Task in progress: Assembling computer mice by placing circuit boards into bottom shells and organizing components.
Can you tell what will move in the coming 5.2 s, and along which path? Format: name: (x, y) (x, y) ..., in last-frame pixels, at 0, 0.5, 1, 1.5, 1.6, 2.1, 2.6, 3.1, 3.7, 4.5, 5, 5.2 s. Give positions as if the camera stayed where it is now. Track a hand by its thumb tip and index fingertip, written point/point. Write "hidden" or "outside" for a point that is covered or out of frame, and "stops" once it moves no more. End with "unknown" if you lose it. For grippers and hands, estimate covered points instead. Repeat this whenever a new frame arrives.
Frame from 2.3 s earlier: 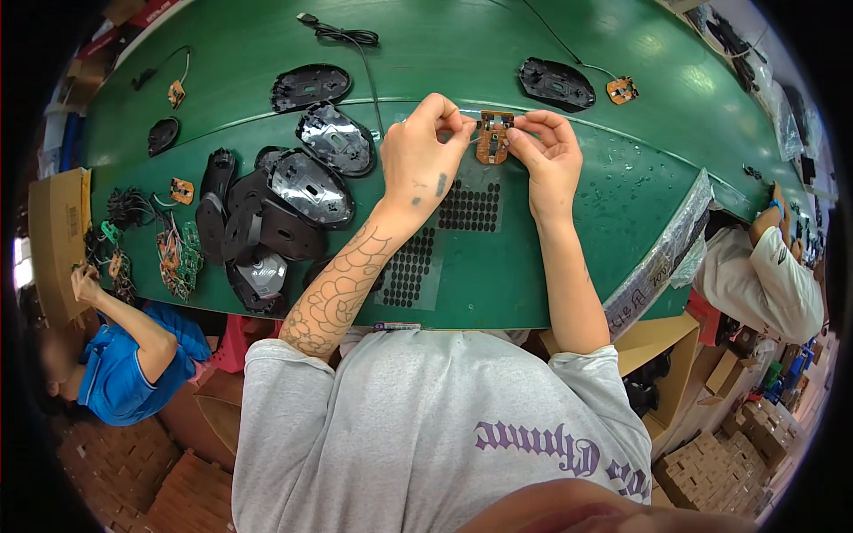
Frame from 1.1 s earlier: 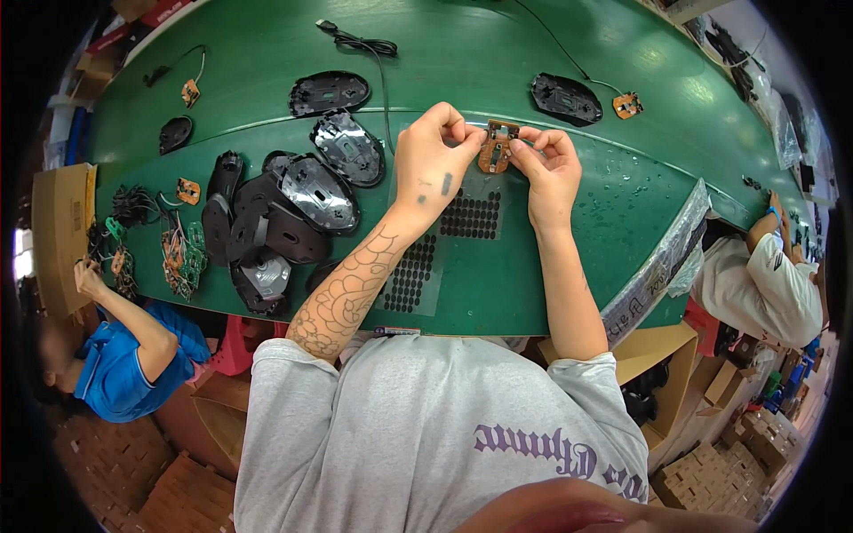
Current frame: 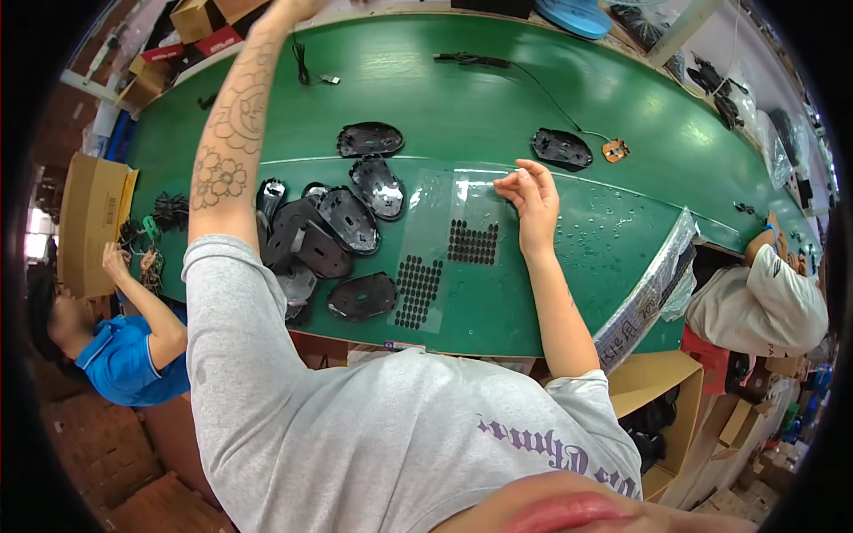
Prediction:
orange mouse circuit board with cable: (244, 125) (244, 125) (249, 127) (255, 127) (246, 133) (250, 132) (251, 132) (256, 120) (261, 43) (452, 209) (465, 227) (463, 225)
left hand: outside (352, 61)/(349, 53) (242, 140)/(254, 127) (261, 122)/(257, 117) (252, 127)/(245, 124) (251, 131)/(255, 121) (248, 128)/(251, 114) (245, 122)/(246, 115) (251, 68)/(259, 54) (426, 215)/(428, 204) (457, 238)/(456, 227) (456, 239)/(454, 228)
right hand: (520, 175)/(515, 165) (506, 181)/(501, 177) (499, 233)/(497, 222) (496, 229)/(496, 221) (491, 231)/(490, 225) (494, 225)/(496, 221) (481, 231)/(482, 227) (481, 226)/(482, 225) (482, 231)/(484, 229) (477, 232)/(482, 227) (490, 235)/(492, 228) (491, 235)/(494, 228)

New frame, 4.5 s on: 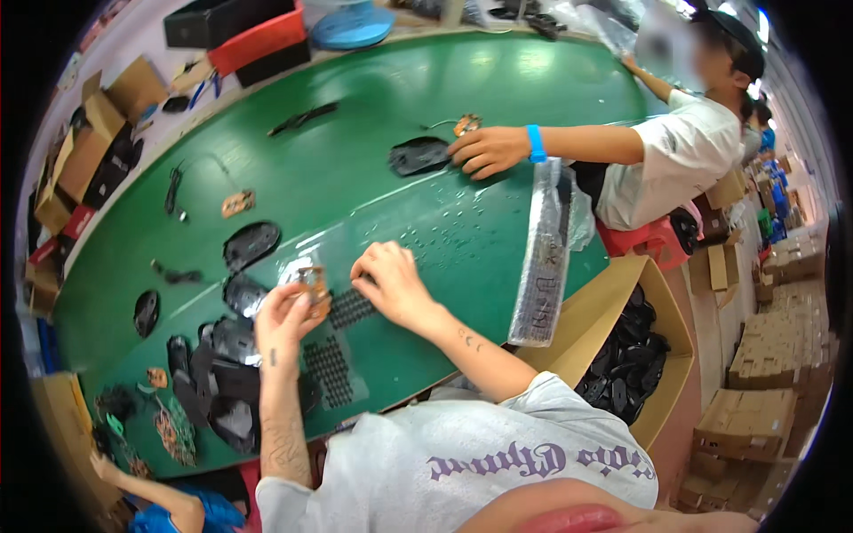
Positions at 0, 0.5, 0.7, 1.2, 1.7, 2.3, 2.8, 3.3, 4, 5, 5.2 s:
orange mouse circuit board with cable: (312, 289) (339, 293) (336, 292) (334, 293) (333, 299) (338, 300) (343, 300) (347, 301) (351, 299) (358, 283) (352, 284)
left hand: (303, 300)/(301, 287) (342, 303)/(337, 292) (342, 304)/(335, 294) (342, 303)/(335, 293) (342, 311)/(334, 298) (343, 313)/(332, 299) (347, 314)/(338, 299) (350, 315)/(341, 300) (349, 323)/(339, 304) (326, 304)/(323, 297) (326, 302)/(324, 297)
right hand: (359, 285)/(360, 279) (369, 283)/(368, 275) (371, 282)/(370, 274) (372, 289)/(369, 281) (372, 286)/(373, 275) (366, 290)/(367, 279) (368, 291)/(381, 284) (370, 291)/(400, 290) (375, 285)/(366, 272) (366, 279)/(353, 269) (366, 277)/(353, 267)

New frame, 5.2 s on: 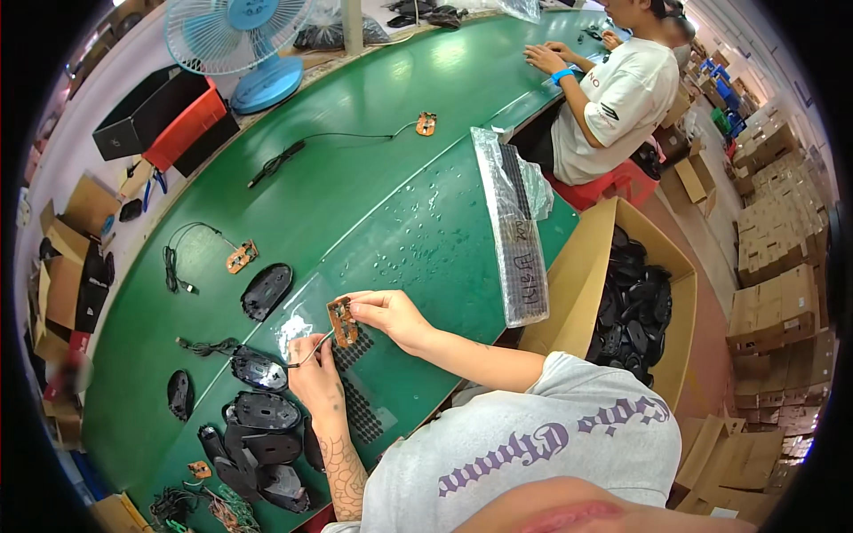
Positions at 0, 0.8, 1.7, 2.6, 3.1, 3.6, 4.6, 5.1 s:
left hand: (327, 347)/(323, 342) (340, 362)/(337, 358) (324, 366)/(320, 360) (332, 346)/(324, 362) (332, 346)/(325, 363) (335, 349)/(326, 362) (322, 340)/(323, 342) unknown
right hand: (354, 312)/(340, 307) (353, 314)/(339, 306) (350, 323)/(342, 321) (357, 318)/(350, 318) (360, 318)/(354, 316) (360, 322)/(354, 319) (357, 317)/(344, 313) (357, 313)/(340, 308)

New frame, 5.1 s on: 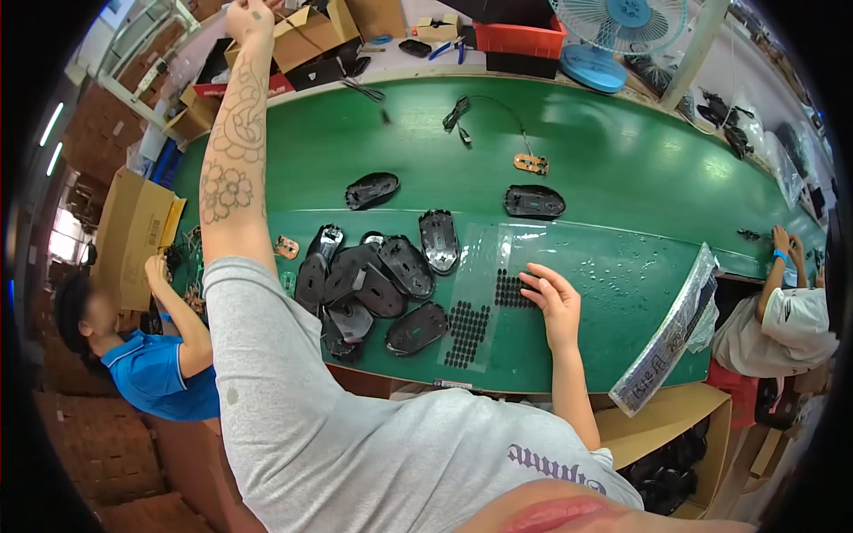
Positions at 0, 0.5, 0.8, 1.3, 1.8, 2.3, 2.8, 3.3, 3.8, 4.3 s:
orange mouse circuit board with cable: (271, 5) (379, 146) (408, 152) stops
left hand: outside (390, 115)/(391, 113) (383, 136)/(393, 121) (467, 349)/(491, 329) (510, 347)/(519, 309) (517, 349)/(526, 305) (522, 339)/(528, 295) (523, 326)/(528, 280) unknown
right hand: (543, 281)/(534, 265) (543, 280)/(534, 269) (569, 276)/(564, 267) unknown

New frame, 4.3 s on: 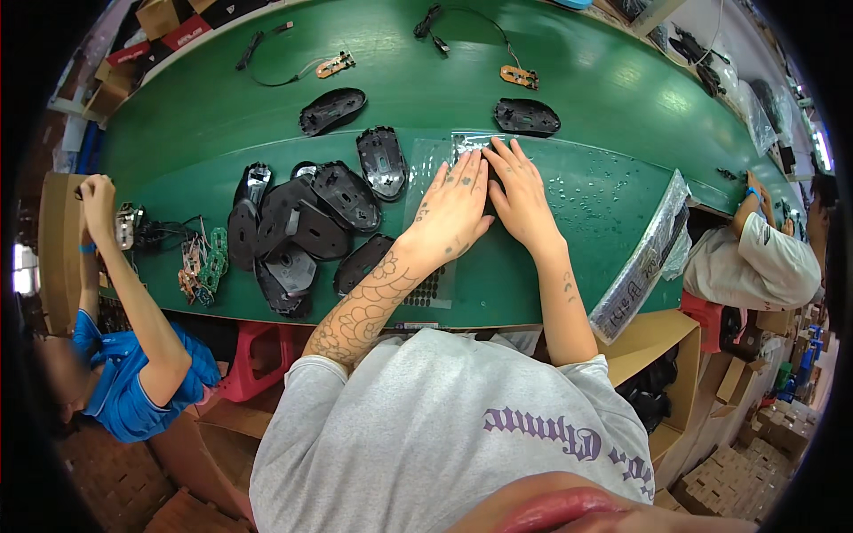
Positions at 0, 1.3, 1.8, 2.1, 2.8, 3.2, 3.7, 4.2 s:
left hand: (484, 217)/(482, 164) (484, 215)/(479, 169) (492, 260)/(482, 208) (500, 259)/(491, 208) (491, 261)/(484, 211) (478, 259)/(476, 209) (477, 258)/(474, 209) unknown
right hand: (493, 186)/(486, 154) (484, 201)/(486, 162) (507, 221)/(505, 199) (508, 192)/(506, 183) (495, 195)/(496, 190) (491, 190)/(494, 190) (487, 187)/(489, 185) unknown

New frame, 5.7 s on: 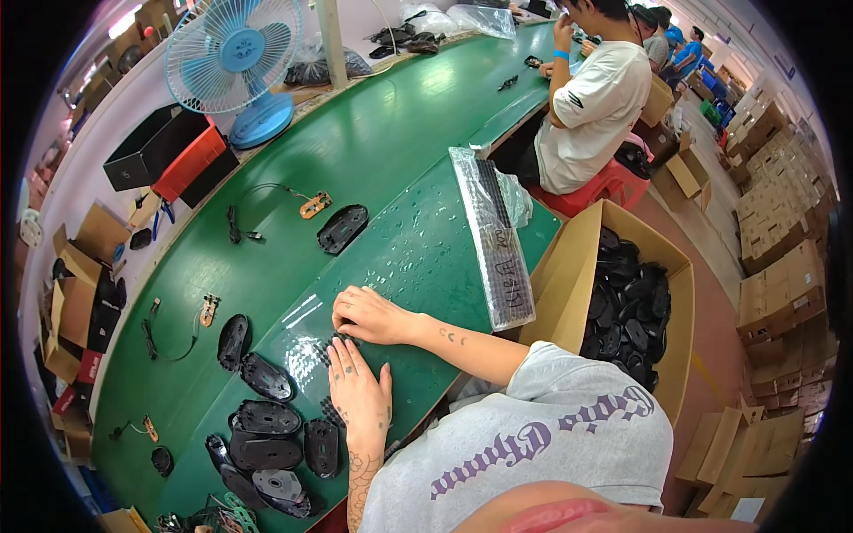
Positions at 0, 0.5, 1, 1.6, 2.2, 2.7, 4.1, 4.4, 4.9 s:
orange mouse circuit board with cable: (151, 429) (151, 429) (151, 429) (150, 423) (156, 412) (152, 378) (295, 406) stops
right hand: (343, 329)/(342, 325) (342, 327)/(340, 322) (339, 325)/(336, 322) (361, 314)/(357, 308) (363, 357)/(355, 354) (371, 355)/(365, 351) (345, 372)/(339, 364) stops

